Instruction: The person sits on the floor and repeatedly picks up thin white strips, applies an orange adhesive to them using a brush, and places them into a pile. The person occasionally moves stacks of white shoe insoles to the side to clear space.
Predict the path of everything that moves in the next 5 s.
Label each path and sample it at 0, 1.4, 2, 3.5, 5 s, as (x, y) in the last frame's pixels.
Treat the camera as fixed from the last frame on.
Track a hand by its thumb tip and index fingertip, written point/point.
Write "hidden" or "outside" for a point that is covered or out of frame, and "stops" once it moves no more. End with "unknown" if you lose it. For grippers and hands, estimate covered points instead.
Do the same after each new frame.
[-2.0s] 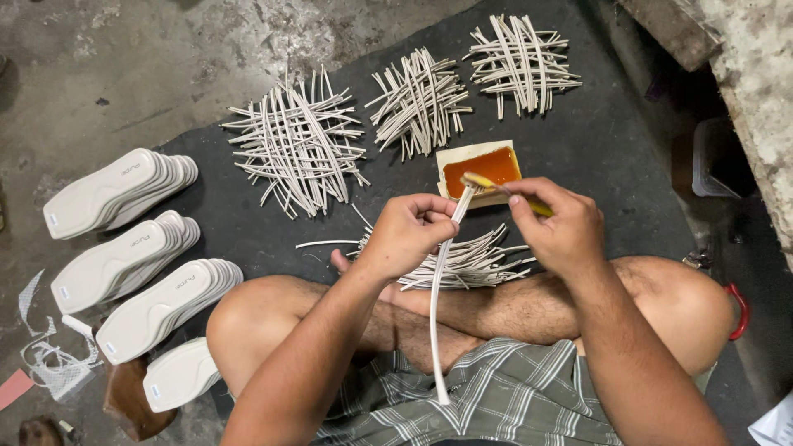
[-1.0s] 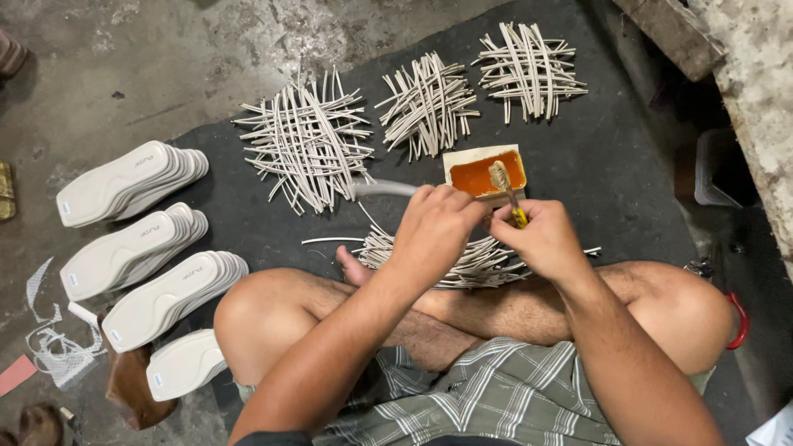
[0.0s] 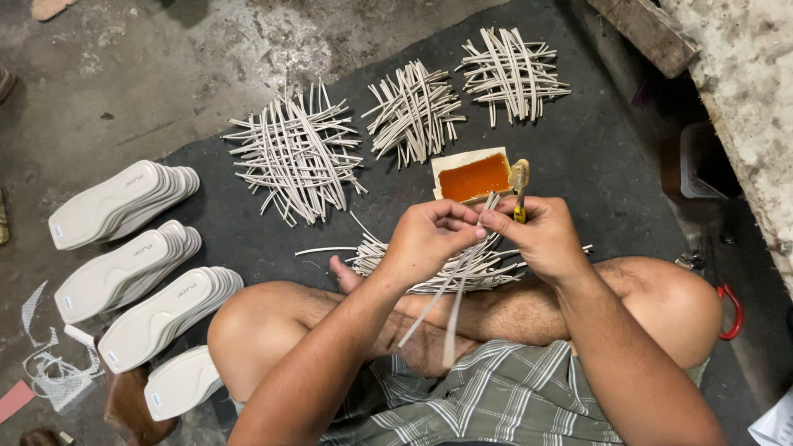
yellow glue toothbrush: (520, 204) (521, 189) (511, 186) (484, 175) (474, 191)
pair of thin white strips: (454, 275) (364, 181) (285, 143) (290, 128) (290, 128)
stack of white insoles: (120, 204) (120, 204) (120, 204) (20, 231) (30, 243)
stack of white insoles: (124, 271) (124, 271) (124, 271) (53, 285) (47, 304)
stack of white insoles: (186, 382) (186, 382) (186, 382) (186, 382) (167, 372)
left hand: (483, 233)/(477, 223) (358, 137)/(353, 130) (254, 149)/(251, 150) (168, 223)/(155, 208) (256, 333)/(250, 314)
right hand: (488, 216)/(486, 218) (514, 188)/(513, 174) (507, 188)/(507, 175) (484, 180)/(488, 174) (468, 195)/(475, 186)

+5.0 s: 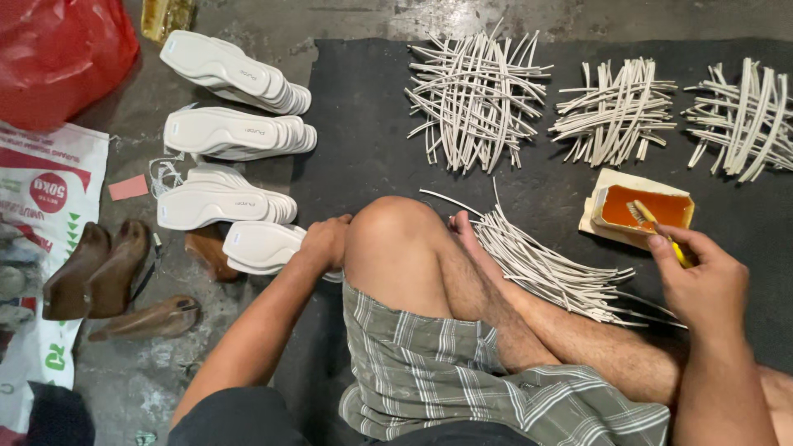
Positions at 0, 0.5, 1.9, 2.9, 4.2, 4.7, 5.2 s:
yellow glue toothbrush: (663, 235) (646, 237) (588, 259) (554, 259) (632, 280) (674, 267) (722, 283)
pair of thin white strips: hidden hidden hidden (579, 225) (595, 271) (578, 281) (592, 338)
left hand: (356, 254)/(355, 233) (350, 183)/(350, 156) (563, 113)/(553, 63) (587, 197)/(586, 175) (616, 218)/(614, 203) (608, 227)/(609, 210) (644, 291)/(639, 280)
right hand: (656, 237)/(665, 231) (640, 239)/(649, 234) (573, 272)/(577, 267) (550, 271)/(553, 266) (592, 290)/(587, 285) (633, 270)/(631, 270) (657, 278)/(657, 272)

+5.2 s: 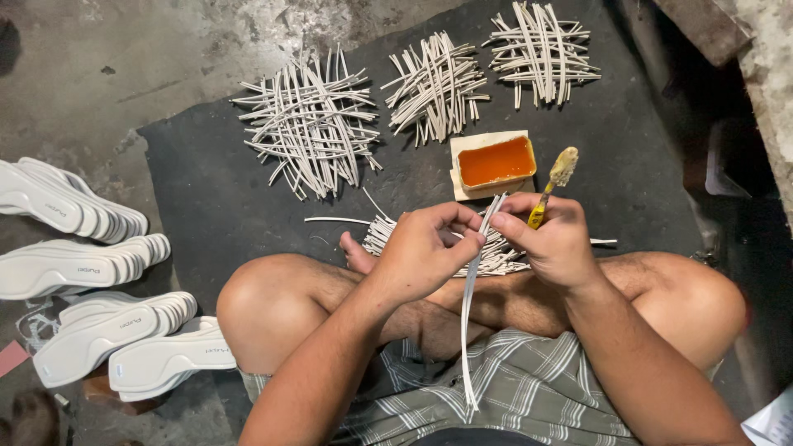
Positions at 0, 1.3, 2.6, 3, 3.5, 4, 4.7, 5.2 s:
yellow glue toothbrush: (544, 202) (554, 206) (485, 222) (494, 200) (513, 196) (533, 192) (535, 197) (531, 190)
pair of thin white strips: (467, 297) (439, 267) (448, 210) (424, 171) (423, 158) (437, 183) (463, 276) (462, 278)
left hand: (480, 239)/(479, 229) (443, 201)/(441, 190) (419, 148)/(414, 142) (378, 133)/(372, 125) (378, 135)/(371, 128) (488, 228)/(483, 206) (488, 230)/(485, 217) (483, 224)/(483, 214)
right hand: (499, 220)/(497, 214) (535, 199)/(531, 190) (465, 235)/(457, 240) (478, 217)/(460, 229) (490, 205)/(475, 212) (506, 202)/(506, 204) (505, 214)/(508, 214) (513, 201)/(514, 184)

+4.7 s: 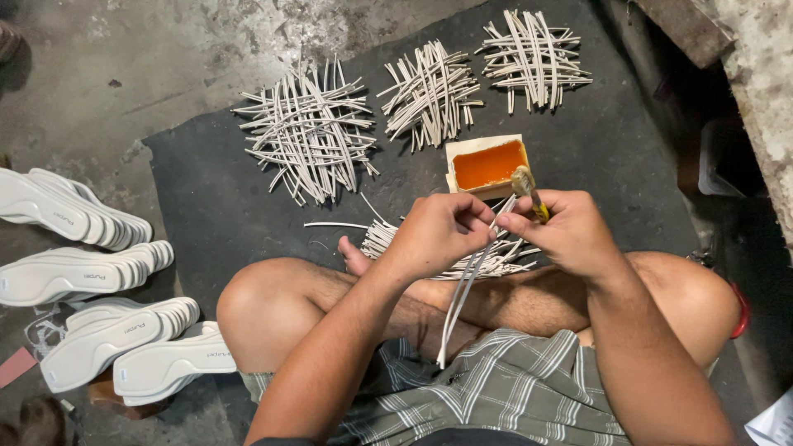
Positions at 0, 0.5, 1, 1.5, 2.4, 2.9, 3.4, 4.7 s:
yellow glue toothbrush: (537, 202) (532, 194) (540, 189) (531, 172) (462, 210) (438, 233) (459, 224) (537, 213)
pair of thin white strips: (466, 280) (465, 282) (445, 277) (432, 275) (203, 166) (211, 174) (219, 183) (219, 183)
left hand: (490, 234)/(487, 222) (485, 228)/(485, 218) (463, 217)/(470, 203) (442, 205)/(445, 190) (207, 126)/(172, 116) (259, 134)/(240, 108) (389, 175)/(382, 159) (445, 205)/(449, 192)
right hand: (507, 219)/(510, 219) (515, 206)/(515, 189) (538, 193)/(538, 180) (532, 171)/(534, 162) (452, 222)/(454, 206) (441, 240)/(441, 232) (455, 235)/(457, 226) (496, 231)/(494, 223)

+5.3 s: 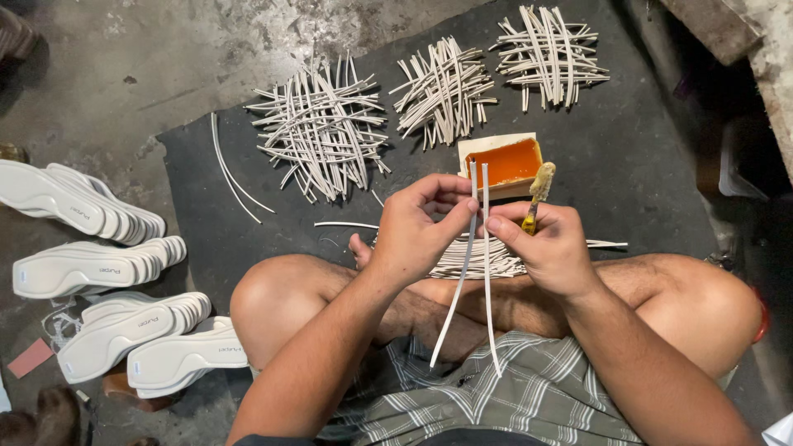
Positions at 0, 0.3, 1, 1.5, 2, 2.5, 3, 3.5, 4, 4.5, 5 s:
yellow glue toothbrush: (533, 211) (530, 208) (531, 212) (558, 293) (570, 305) (545, 231) (561, 186) (565, 205) (534, 186) (530, 183) (483, 222)
pair of thin white strips: (476, 266) (476, 273) (472, 263) (510, 229) (524, 237) (477, 281) (433, 242) (433, 265) (419, 273) (437, 271) (430, 180)
left hand: (471, 204)/(470, 189) (476, 207)/(473, 191) (484, 214)/(480, 195) (504, 265)/(512, 254) (522, 291)/(529, 282) (500, 234)/(499, 222) (459, 188)/(452, 185) (460, 200)/(456, 195) (460, 204)/(462, 201) (466, 203)/(464, 196) (397, 132)/(393, 129)
right hand: (495, 223)/(485, 215) (493, 223)/(487, 215) (495, 224)/(490, 216) (522, 245)/(531, 237) (530, 274)/(543, 255) (503, 242)/(504, 239) (546, 182)/(547, 168) (551, 209)/(545, 196) (532, 194)/(526, 178) (517, 187)/(523, 172) (459, 236)/(449, 247)

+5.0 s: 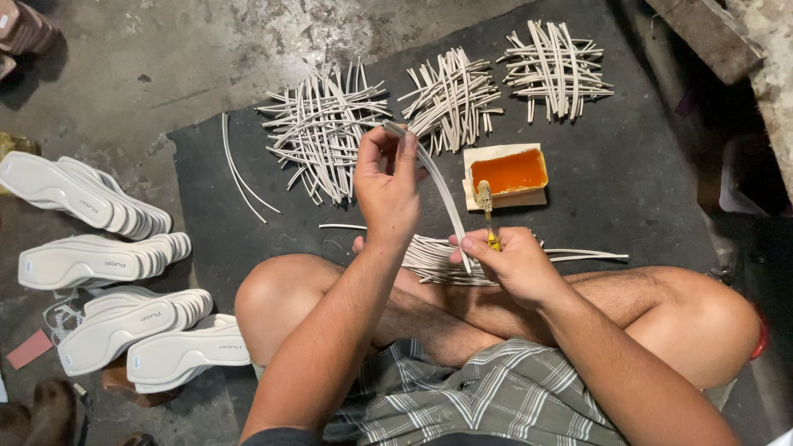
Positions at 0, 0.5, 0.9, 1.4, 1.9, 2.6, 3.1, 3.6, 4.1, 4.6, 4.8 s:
yellow glue toothbrush: (491, 229) (525, 205) (563, 185) (542, 186) (550, 182) (541, 172) (448, 237) (473, 226) (521, 218) (529, 208) (523, 213)
pair of thin white strips: (440, 186) (435, 176) (461, 256) (449, 273) (444, 276) (193, 189) (211, 179) stops
pair of thin white strips: hidden hidden hidden hidden hidden hidden hidden (453, 229) (488, 226) (502, 243) (489, 251)
left hand: (410, 138)/(406, 135) (477, 219)/(496, 201) (491, 212)/(491, 194) (480, 208)/(488, 188) (480, 217)/(491, 198) (190, 156)/(183, 151) (189, 116)/(161, 102) (309, 139)/(281, 94) (475, 209)/(471, 198) (473, 206)/(467, 176) (468, 200)/(468, 178)
right hand: (466, 242)/(455, 252) (509, 217)/(506, 223) (546, 188)/(546, 172) (547, 190)/(546, 178) (556, 186)/(554, 173) (543, 175)/(547, 167) (443, 247)/(443, 226) (459, 244)/(464, 237) (496, 230)/(490, 224) (507, 228)/(493, 231) (496, 236)/(483, 240)

